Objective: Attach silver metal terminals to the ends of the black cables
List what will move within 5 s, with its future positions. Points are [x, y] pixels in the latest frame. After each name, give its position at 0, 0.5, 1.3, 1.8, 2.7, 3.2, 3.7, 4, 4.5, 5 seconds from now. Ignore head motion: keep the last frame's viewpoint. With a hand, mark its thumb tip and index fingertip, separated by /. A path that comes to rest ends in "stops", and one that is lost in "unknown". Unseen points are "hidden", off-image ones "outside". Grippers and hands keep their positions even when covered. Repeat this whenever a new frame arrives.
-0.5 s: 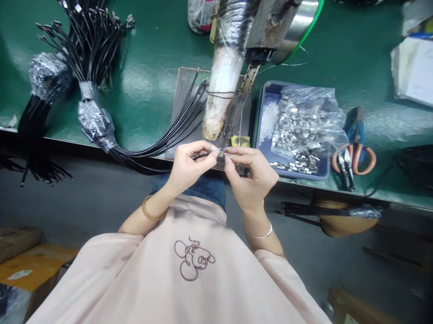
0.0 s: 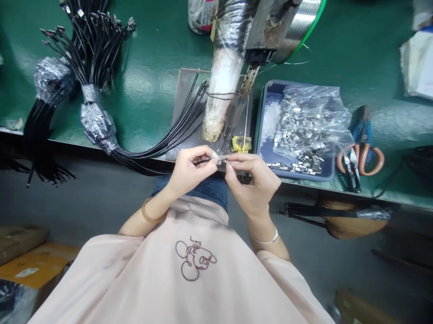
black cable: [202, 161] [199, 181] hidden hidden hidden hidden hidden hidden hidden hidden
black cable: hidden hidden [173, 138] [205, 164] [203, 166] [202, 167] [203, 166] [203, 164] [203, 160] [204, 159]
thin metal pick: [245, 131] [318, 168] [280, 85] [238, 144] [228, 148] [235, 150] [237, 148] [238, 145] hidden hidden
left hand: [217, 161]/[215, 166] [211, 182]/[211, 183] [179, 156]/[174, 153] [226, 170]/[218, 167] [223, 168]/[217, 171] [225, 169]/[216, 171] [227, 168]/[217, 172] [226, 167]/[221, 170] [229, 160]/[220, 166] [225, 158]/[219, 163]
right hand: [225, 164]/[226, 171] [330, 172]/[336, 170] [296, 163]/[303, 165] [248, 163]/[247, 168] [230, 165]/[225, 165] [238, 166]/[235, 167] [235, 167]/[236, 169] [237, 167]/[239, 168] [226, 163]/[225, 168] [226, 162]/[223, 168]

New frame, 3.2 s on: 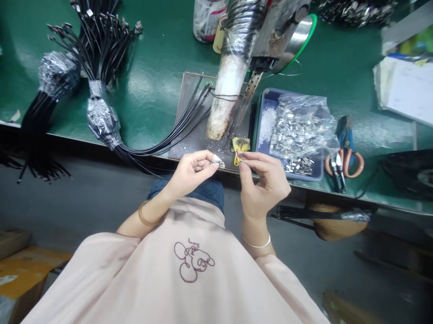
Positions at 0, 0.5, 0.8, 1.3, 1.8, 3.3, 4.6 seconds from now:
black cable: [205, 164] [206, 164] [206, 162] [206, 158] stops
left hand: [228, 166]/[218, 169] [230, 165]/[219, 170] [228, 164]/[223, 167] [232, 158]/[222, 163] [228, 156]/[221, 161] [226, 155]/[220, 158] [226, 153]/[220, 156]
right hand: [239, 164]/[237, 164] [236, 164]/[238, 167] [238, 165]/[241, 166] [228, 162]/[227, 166] [228, 161]/[226, 165] [227, 160]/[226, 166] [228, 156]/[226, 160]

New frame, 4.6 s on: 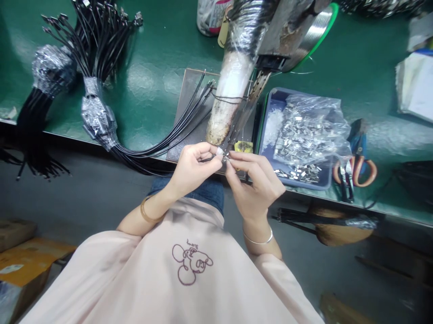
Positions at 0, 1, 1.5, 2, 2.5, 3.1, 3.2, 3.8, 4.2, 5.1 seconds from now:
black cable: [206, 159] [206, 161] [205, 170] [204, 165] [206, 159] [207, 166] [207, 168] [204, 173] [205, 163] [206, 160]
left hand: [227, 159]/[220, 161] [224, 161]/[218, 164] [227, 174]/[218, 177] [225, 166]/[219, 173] [224, 160]/[220, 164] [227, 167]/[221, 172] [226, 168]/[221, 171] [222, 172]/[221, 177] [220, 163]/[216, 166] [223, 159]/[221, 162]
right hand: [229, 162]/[225, 166] [227, 165]/[225, 172] [228, 169]/[227, 176] [242, 169]/[245, 167] [229, 165]/[228, 169] [230, 164]/[230, 167] [233, 163]/[232, 167] [228, 167]/[228, 171] stops

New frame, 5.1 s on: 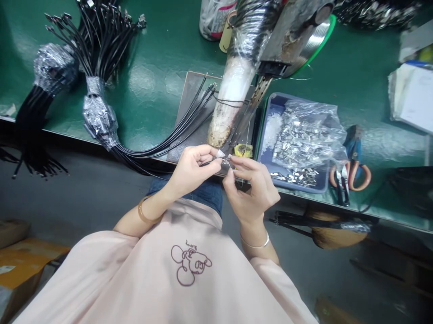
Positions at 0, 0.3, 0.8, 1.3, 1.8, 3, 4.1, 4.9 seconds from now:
black cable: [206, 162] [206, 162] [206, 163] [206, 170] [202, 178] [205, 175] [209, 178] [206, 167]
thin metal pick: hidden hidden hidden [237, 170] hidden [251, 148] [247, 140] [248, 148]
left hand: [224, 161]/[221, 164] [224, 163]/[220, 166] [222, 163]/[219, 166] [223, 176]/[223, 178] [220, 185]/[218, 188] [223, 174]/[214, 177] [218, 176]/[211, 186] [224, 170]/[221, 170]
right hand: [228, 168]/[228, 176] [227, 167]/[227, 174] [225, 168]/[225, 175] [240, 175]/[239, 173] [219, 181]/[218, 182] [240, 173]/[238, 174] [230, 170]/[226, 183] [248, 171]/[249, 174]

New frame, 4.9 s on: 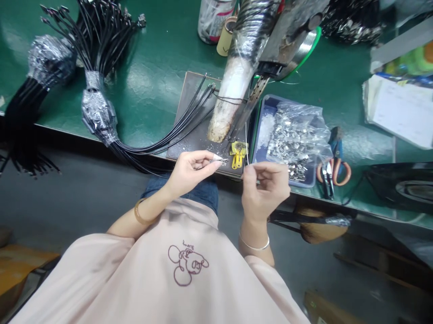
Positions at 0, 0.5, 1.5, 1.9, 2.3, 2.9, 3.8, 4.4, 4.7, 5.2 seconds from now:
black cable: [206, 163] [206, 157] [201, 189] hidden hidden hidden hidden hidden hidden hidden
black cable: hidden hidden hidden [185, 122] [180, 162] [204, 166] [207, 173] [203, 166] [204, 163] [206, 157]
thin metal pick: [246, 144] [249, 132] [292, 169] [273, 99] [272, 96] [241, 142] [248, 141] [242, 147] [242, 142] [250, 140]
left hand: [224, 165]/[220, 166] [225, 155]/[219, 160] [215, 193]/[212, 198] [187, 135]/[190, 133] [195, 169]/[192, 165] [226, 169]/[218, 172] [226, 171]/[219, 181] [228, 170]/[220, 170] [226, 166]/[221, 170] [223, 160]/[222, 165]
right hand: [246, 165]/[247, 169] [227, 161]/[225, 165] [313, 181]/[332, 176] [269, 165]/[279, 174] [272, 168]/[274, 170] [239, 163]/[239, 166] [228, 170]/[225, 173] [229, 174]/[229, 175] [232, 169]/[232, 170] [228, 165]/[225, 170]

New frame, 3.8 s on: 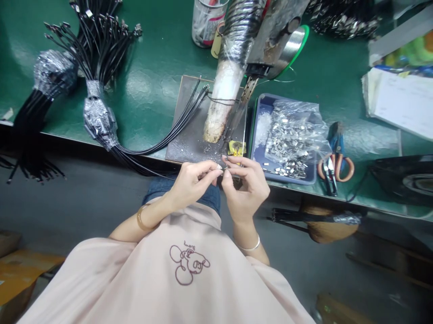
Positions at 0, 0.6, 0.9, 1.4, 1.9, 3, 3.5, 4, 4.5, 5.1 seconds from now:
black cable: [205, 173] [201, 166] [201, 163] [203, 158] stops
thin metal pick: [244, 140] [237, 146] [237, 142] [245, 140] [241, 135] [240, 136] [240, 137] [239, 136] [240, 136] hidden
left hand: [224, 171]/[218, 181] [225, 169]/[218, 170] [223, 166]/[218, 170] [220, 160]/[220, 165] [220, 155]/[220, 159] [219, 156]/[220, 160] stops
right hand: [226, 170]/[223, 173] [226, 173]/[226, 174] [230, 168]/[229, 169] [225, 165]/[222, 170] [225, 162]/[222, 167] [224, 161]/[223, 165] [224, 162]/[223, 167] [223, 161]/[221, 165] [223, 161]/[223, 168] [224, 160]/[220, 161]

